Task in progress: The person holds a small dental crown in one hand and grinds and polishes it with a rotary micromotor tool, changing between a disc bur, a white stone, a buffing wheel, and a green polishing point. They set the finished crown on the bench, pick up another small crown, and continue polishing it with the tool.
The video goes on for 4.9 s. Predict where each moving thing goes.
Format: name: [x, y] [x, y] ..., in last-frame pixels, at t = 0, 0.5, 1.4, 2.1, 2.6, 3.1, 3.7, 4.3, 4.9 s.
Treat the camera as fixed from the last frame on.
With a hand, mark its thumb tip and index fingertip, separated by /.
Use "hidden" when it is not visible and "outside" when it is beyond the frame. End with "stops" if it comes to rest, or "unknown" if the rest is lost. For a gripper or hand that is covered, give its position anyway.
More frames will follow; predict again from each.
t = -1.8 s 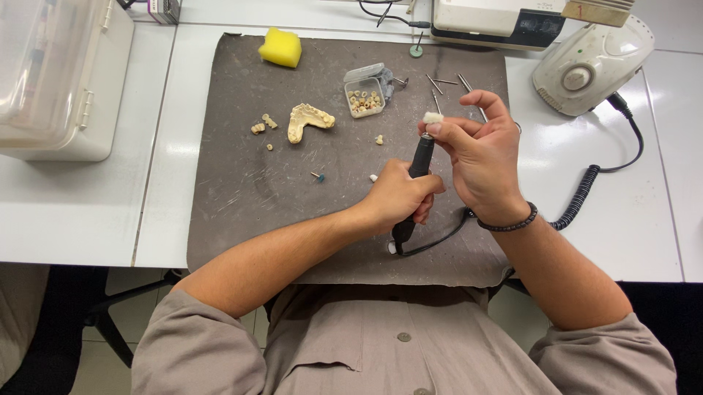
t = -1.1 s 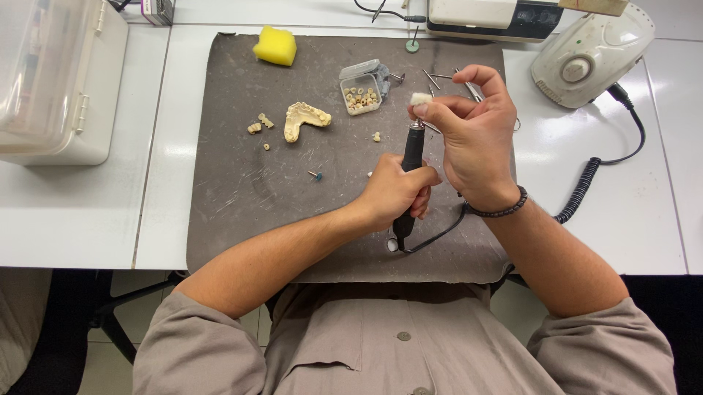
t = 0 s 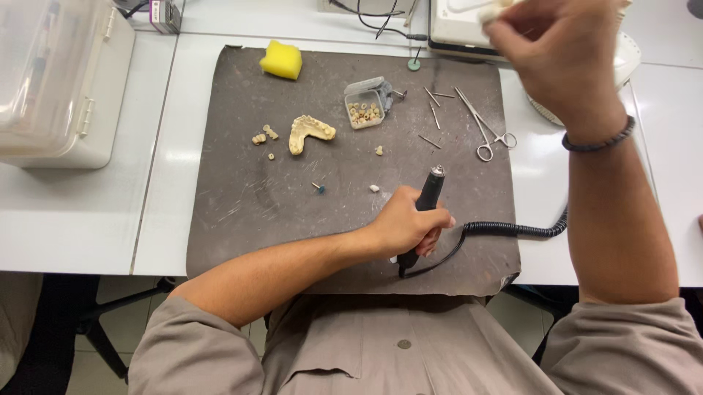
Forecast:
white buffing wheel: [490, 15] [459, 106] [461, 99] stops
teal polishing disc bur: [321, 189] [321, 189] [471, 98] [455, 132] [452, 146] [454, 148] [457, 158] [451, 156] [441, 150]
right hand: [505, 44]/[514, 31] [456, 101]/[459, 83] [474, 99]/[474, 91] [461, 138]/[461, 125] [456, 153]/[457, 141] [456, 154]/[461, 144] [453, 182]/[460, 150] [448, 184]/[455, 152] [439, 178]/[446, 149]

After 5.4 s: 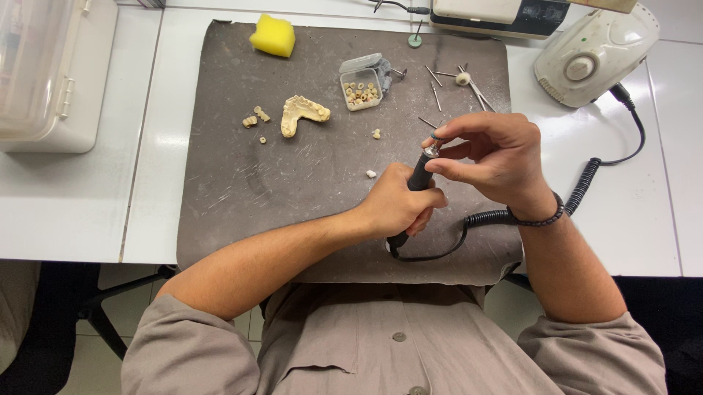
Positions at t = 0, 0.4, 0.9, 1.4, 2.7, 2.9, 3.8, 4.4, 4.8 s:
black micromotor handpiece: [414, 196] [414, 196] [419, 198] [421, 210] [423, 218] [422, 218] [385, 135] [409, 167] [423, 179]
teal polishing disc bur: [437, 136] [438, 142] [448, 145] [478, 175] [485, 188] [484, 188] [377, 71] [397, 151] [419, 187]
left hand: [444, 201]/[421, 214] [445, 200]/[424, 217] [448, 203]/[425, 218] [443, 227]/[416, 233] [441, 239]/[416, 242] [440, 239]/[422, 243] [420, 130]/[404, 157] [452, 162]/[426, 162] [461, 187]/[434, 168]
right hand: [435, 163]/[442, 136] [438, 154]/[442, 133] [453, 148]/[464, 126] [479, 183]/[469, 176] [497, 202]/[479, 178] [489, 203]/[476, 182] [397, 190]/[405, 147] [390, 174]/[418, 120] [403, 179]/[424, 131]

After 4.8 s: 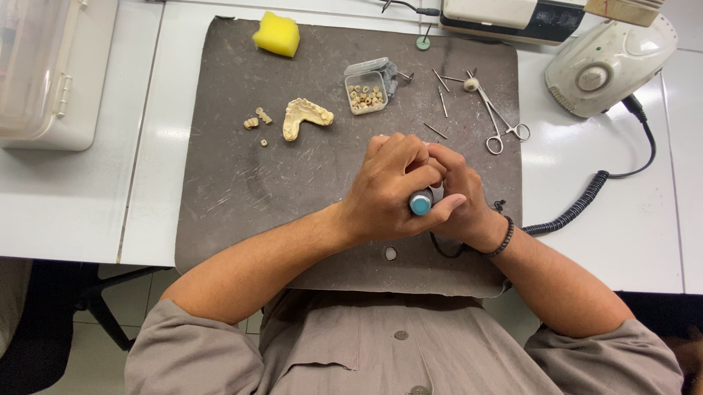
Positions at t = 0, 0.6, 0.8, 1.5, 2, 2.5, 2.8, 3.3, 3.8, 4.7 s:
black micromotor handpiece: [424, 195] [493, 152] [476, 161] [485, 159] [483, 169] [486, 184] [492, 185] stops
teal polishing disc bur: [420, 204] [502, 129] [465, 141] [493, 130] [468, 155] [480, 171] [486, 173] [460, 192] stops
small white dental crown: [373, 183] [373, 183] [371, 185] [423, 130] [442, 162] [442, 169] [442, 165] [452, 194] stops
left hand: [463, 208]/[435, 187] [400, 163]/[383, 155] [370, 198]/[375, 184] [415, 125]/[424, 129] [439, 173]/[453, 152] [440, 177]/[451, 159] [442, 175]/[449, 160] [442, 207]/[453, 189] stops
right hand: [404, 193]/[427, 146] [468, 143]/[478, 143] [460, 155]/[467, 154] [456, 149]/[465, 145] [458, 164]/[463, 146] [448, 179]/[446, 166] [453, 177]/[458, 164] [431, 209]/[493, 188] [430, 208]/[490, 191] [430, 209]/[496, 193]

